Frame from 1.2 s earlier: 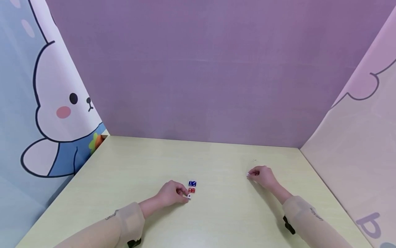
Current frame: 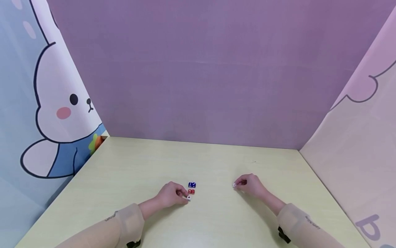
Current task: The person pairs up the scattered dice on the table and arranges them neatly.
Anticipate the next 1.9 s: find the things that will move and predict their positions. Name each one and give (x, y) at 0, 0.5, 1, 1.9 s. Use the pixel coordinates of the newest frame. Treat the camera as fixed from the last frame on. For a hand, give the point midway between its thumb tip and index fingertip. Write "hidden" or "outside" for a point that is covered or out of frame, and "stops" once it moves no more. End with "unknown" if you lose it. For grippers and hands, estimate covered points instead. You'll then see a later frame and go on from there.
small white die: (234, 185) (226, 190) (219, 196) (198, 201)
right hand: (234, 187) (226, 192) (218, 198) (198, 204)

